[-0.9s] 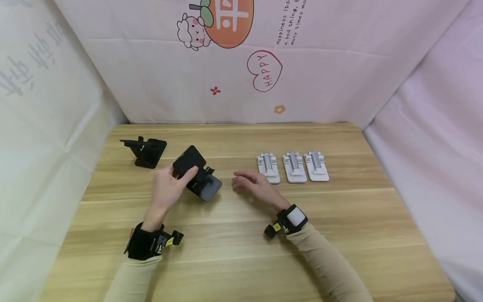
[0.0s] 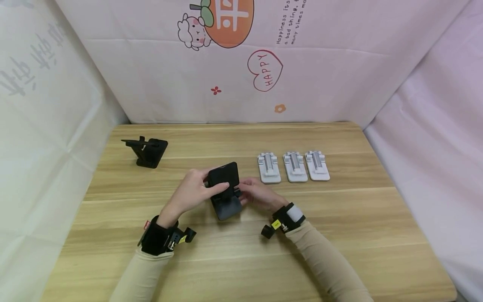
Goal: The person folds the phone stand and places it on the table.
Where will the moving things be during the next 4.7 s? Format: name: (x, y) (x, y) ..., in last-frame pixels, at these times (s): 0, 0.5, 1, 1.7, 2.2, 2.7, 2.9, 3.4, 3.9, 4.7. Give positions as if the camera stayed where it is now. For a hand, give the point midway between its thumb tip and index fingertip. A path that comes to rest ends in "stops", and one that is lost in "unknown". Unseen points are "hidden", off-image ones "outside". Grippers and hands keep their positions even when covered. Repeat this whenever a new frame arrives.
black folding phone stand: (226, 191) (226, 191) (227, 182) (229, 179) (229, 179) (229, 179) (229, 180) (229, 181) stops
left hand: (231, 179) (232, 177) (233, 172) (236, 167) (235, 166) (235, 167) stops

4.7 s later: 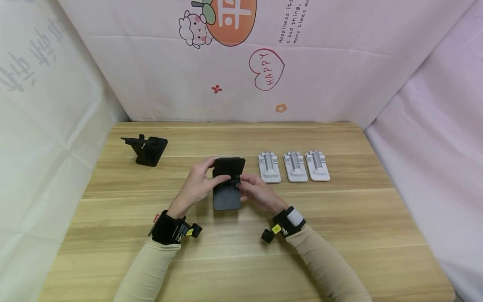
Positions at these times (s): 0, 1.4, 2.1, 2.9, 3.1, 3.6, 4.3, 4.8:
black folding phone stand: (228, 184) (226, 185) (228, 185) (229, 184) (230, 184) (236, 178) (239, 171) (238, 172)
left hand: (233, 169) (231, 169) (234, 165) (234, 167) (236, 168) (242, 176) (246, 183) (246, 186)
right hand: (237, 182) (236, 186) (237, 184) (239, 182) (240, 180) (245, 173) (250, 170) (251, 170)

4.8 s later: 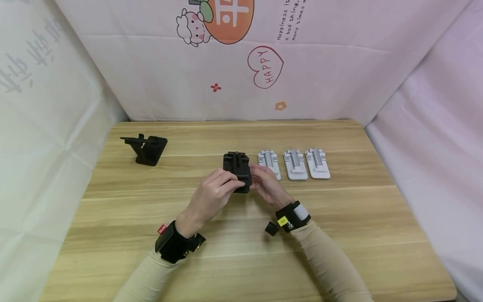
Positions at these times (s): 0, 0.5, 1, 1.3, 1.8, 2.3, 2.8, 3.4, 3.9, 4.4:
left hand: (245, 185) (245, 188) (246, 189) (236, 172) (226, 165) (229, 171) stops

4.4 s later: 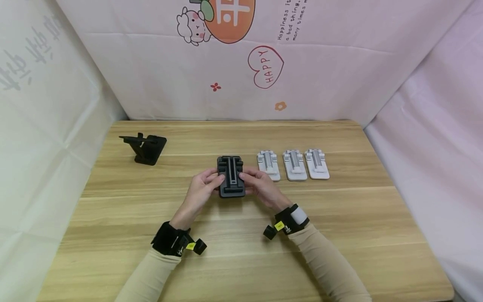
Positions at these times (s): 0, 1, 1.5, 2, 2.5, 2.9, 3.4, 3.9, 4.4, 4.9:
black folding phone stand: (231, 176) (240, 167) stops
left hand: (227, 172) (223, 170) (224, 172) (224, 173) (224, 174) (218, 169) (187, 150) (150, 138) (134, 134) (138, 137)
right hand: (243, 174) (253, 167) (254, 166) (254, 167) (255, 168) (254, 168) (257, 166) stops

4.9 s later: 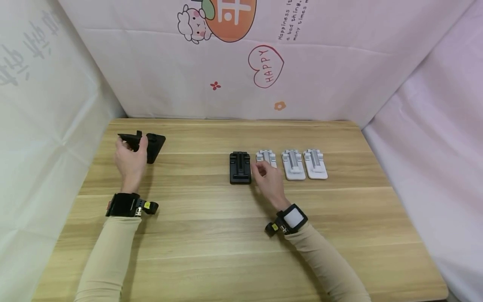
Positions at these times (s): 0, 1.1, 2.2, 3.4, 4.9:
larger black folding phone stand: (148, 145) (148, 144) (184, 141) (224, 197) (224, 180)
left hand: (137, 135) (138, 135) (166, 131) (216, 178) (224, 167)
right hand: (257, 167) (257, 168) (245, 173) (236, 194) (236, 185)

